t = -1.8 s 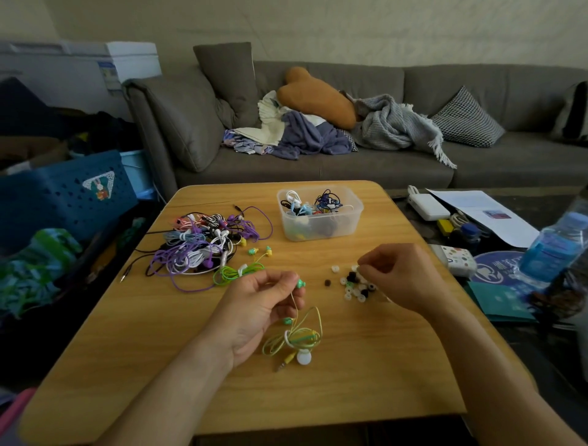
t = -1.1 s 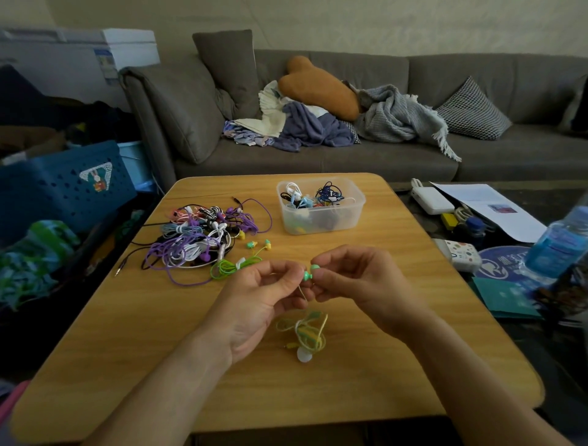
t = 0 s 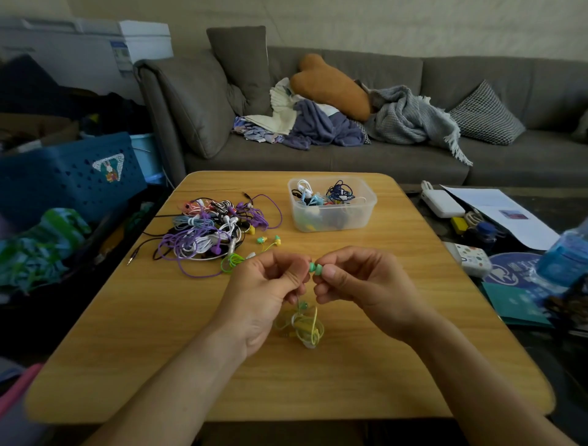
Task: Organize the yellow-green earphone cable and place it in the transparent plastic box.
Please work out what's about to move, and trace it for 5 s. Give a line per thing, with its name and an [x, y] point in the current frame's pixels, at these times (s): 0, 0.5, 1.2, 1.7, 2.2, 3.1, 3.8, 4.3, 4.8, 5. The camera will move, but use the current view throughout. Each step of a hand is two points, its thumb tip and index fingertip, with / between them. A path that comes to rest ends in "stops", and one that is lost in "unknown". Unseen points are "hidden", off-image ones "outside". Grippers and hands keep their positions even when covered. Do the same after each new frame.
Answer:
yellow-green coiled earphones: [307, 326] [309, 330] [301, 328] [304, 335] [303, 323] [301, 326] [308, 319] [322, 320] stops
green silicone ear tip: [319, 269] [319, 271] [318, 275] [319, 279] [316, 269] [311, 269] [287, 268] hidden hidden hidden
left hand: [310, 265]/[310, 262] [310, 272]/[312, 268] [311, 271]/[309, 270] [314, 279]/[316, 280] [308, 270]/[310, 268] [303, 264]/[307, 271] [290, 261]/[297, 261] [316, 281]/[318, 280] [316, 284]/[323, 273] [314, 282]/[326, 277]
right hand: [325, 274]/[317, 269] [322, 274]/[313, 269] [324, 279]/[314, 274] [321, 277]/[313, 275] [318, 277]/[313, 276] [311, 277]/[311, 261] [318, 291]/[313, 284] [319, 282]/[314, 275] [373, 265]/[371, 267] [362, 274]/[363, 274]

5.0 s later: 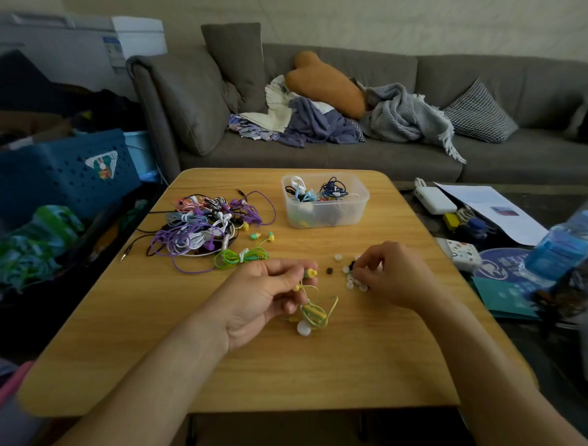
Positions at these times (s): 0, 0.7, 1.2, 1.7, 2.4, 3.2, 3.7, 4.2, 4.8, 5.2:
yellow-green coiled earphones: [313, 314] [316, 314] [311, 304] [307, 299] [307, 305] [297, 305] [293, 304] [303, 288] [306, 291] [294, 297]
green silicone ear tip: hidden hidden hidden [312, 256] [311, 262] [297, 262] [296, 261] [311, 263] [308, 257] [303, 266]
left hand: [305, 276]/[317, 272] [305, 278]/[315, 271] [305, 262]/[310, 249] [297, 253]/[304, 240] [297, 259]/[302, 253] [286, 258]/[292, 256] [284, 258]/[293, 255] [287, 258]/[299, 259] [295, 257]/[301, 252] [295, 263]/[304, 261]
right hand: [354, 269]/[354, 269] [358, 251]/[355, 252] [319, 257]/[318, 251] [319, 259]/[310, 248] [317, 267]/[304, 262] [298, 264]/[299, 260] [300, 267]/[297, 254] [315, 268]/[305, 266] [312, 267]/[312, 254] [310, 275]/[299, 272]

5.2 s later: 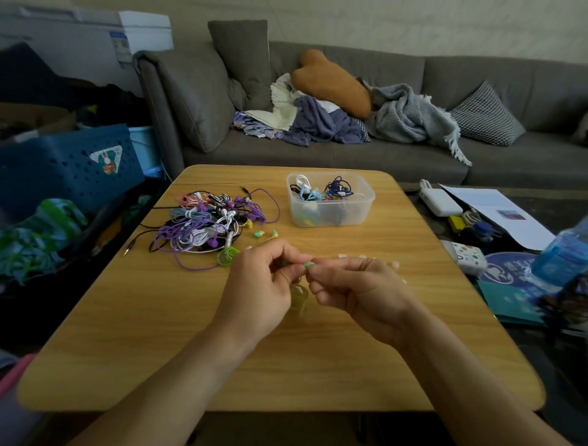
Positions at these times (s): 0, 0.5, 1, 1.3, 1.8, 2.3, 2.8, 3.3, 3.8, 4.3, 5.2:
yellow-green coiled earphones: [299, 297] [292, 300] [309, 284] [324, 243] [312, 192] [315, 197] stops
bright green bundled earphones: [229, 255] [229, 255] [229, 255] [229, 255] [229, 255] [229, 255] [268, 217] [316, 249] [298, 257] [268, 282] [289, 292]
green silicone ear tip: [309, 266] [286, 252] [268, 261] hidden hidden hidden hidden hidden hidden hidden hidden
left hand: [301, 263]/[309, 260] [281, 251]/[298, 252] [270, 250]/[285, 257] [266, 229]/[274, 235] [236, 236]/[231, 221] [219, 246]/[208, 220] [227, 227]/[229, 214] [307, 288]/[311, 288] [282, 274]/[281, 254] [274, 249]/[280, 253] [280, 258]/[280, 252]
right hand: [315, 275]/[304, 272] [296, 300]/[301, 252] [293, 284]/[296, 275] [315, 237]/[317, 228] [315, 194]/[314, 188] [265, 218]/[260, 211] [289, 220]/[276, 223] [315, 246]/[304, 242] [301, 256]/[298, 251] [280, 265]/[282, 255] [301, 248]/[295, 252]

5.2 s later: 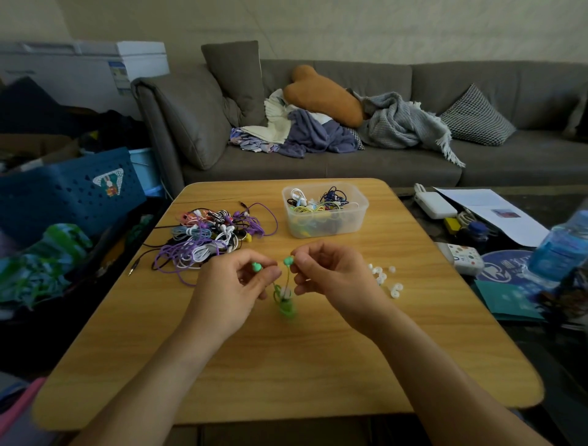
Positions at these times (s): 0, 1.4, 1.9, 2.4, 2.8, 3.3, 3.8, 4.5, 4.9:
bright green bundled earphones: [285, 302] [283, 325] [283, 322] [283, 324] [277, 323] [278, 329] [277, 327] [288, 299] [290, 298]
translucent white ear tip: hidden [361, 250] [303, 266] [299, 270] [296, 269] [297, 274] [291, 273] [285, 267] [281, 264]
left hand: [278, 270]/[277, 264] [290, 272]/[294, 266] [288, 267]/[294, 263] [284, 269]/[290, 265] [281, 268]/[285, 266] [281, 272]/[287, 268] [278, 270]/[285, 267] [277, 271]/[290, 237] [281, 275]/[287, 234]
right hand: [298, 258]/[292, 262] [361, 246]/[355, 246] [309, 264]/[300, 264] [306, 268]/[294, 266] [303, 268]/[292, 267] [303, 272]/[293, 270] [296, 268]/[289, 266] [287, 270]/[291, 260] [288, 265]/[285, 252]

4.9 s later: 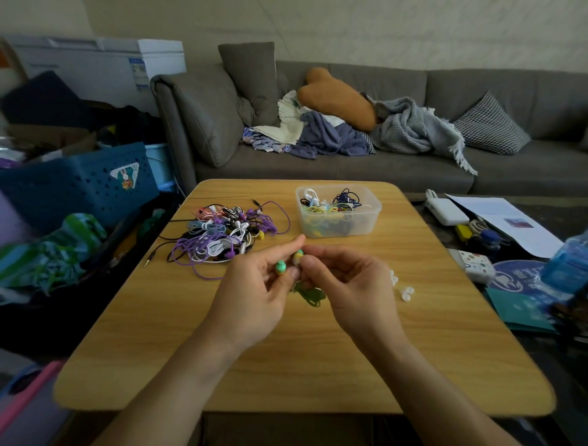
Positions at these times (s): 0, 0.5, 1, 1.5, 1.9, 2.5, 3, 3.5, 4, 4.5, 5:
bright green bundled earphones: [309, 293] [302, 307] [304, 309] [289, 326] [300, 320] [307, 316] [312, 315] [316, 325] [306, 328] [298, 333] [317, 344]
translucent white ear tip: [298, 260] [296, 267] hidden hidden hidden hidden [314, 265] [320, 272] [316, 275] [326, 289] [336, 305]
left hand: [297, 271]/[304, 231] [301, 274]/[305, 258] [303, 273]/[307, 259] [293, 275]/[303, 261] [299, 273]/[308, 261] [308, 272]/[318, 261] [315, 271]/[310, 262] [317, 277]/[319, 271] [317, 279]/[320, 275] [309, 282]/[313, 272] [324, 291]/[327, 270]
right hand: [304, 261]/[302, 250] [305, 268]/[302, 257] [307, 266]/[306, 261] [307, 270]/[302, 268] [312, 275]/[303, 269] [315, 276]/[309, 274] [324, 265]/[319, 259] [320, 276]/[319, 270] [388, 260]/[381, 251] [408, 281]/[392, 273] [401, 292]/[400, 284]

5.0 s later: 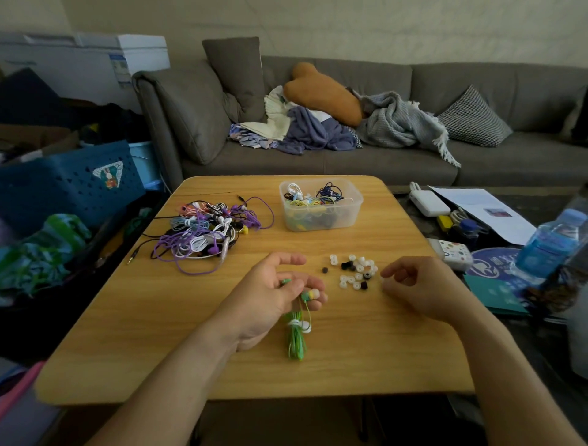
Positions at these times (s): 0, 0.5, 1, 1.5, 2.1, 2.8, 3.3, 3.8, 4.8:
bright green bundled earphones: [297, 333] [295, 332] [283, 334] [288, 330] [292, 307] [294, 310] [285, 325] [284, 323] [282, 319]
translucent white ear tip: [315, 294] [312, 310] [307, 304] [303, 299] hidden hidden hidden hidden hidden
translucent white ear tip: hidden hidden hidden hidden [317, 261] [316, 269] [314, 281] [315, 276] [299, 273]
left hand: [304, 282]/[307, 261] [321, 274]/[327, 277] [309, 262]/[312, 266] [304, 267]/[311, 271] [309, 266]/[305, 258] [308, 272]/[307, 265] [303, 281]/[307, 274] [291, 276]/[306, 271] [291, 277]/[292, 271]
right hand: [380, 280]/[379, 273] [374, 262]/[373, 262] [310, 278]/[311, 268] [315, 272]/[309, 271] [325, 271]/[318, 258] [322, 277]/[315, 271] [317, 286]/[310, 280] [313, 282]/[302, 279] [307, 268]/[307, 252]

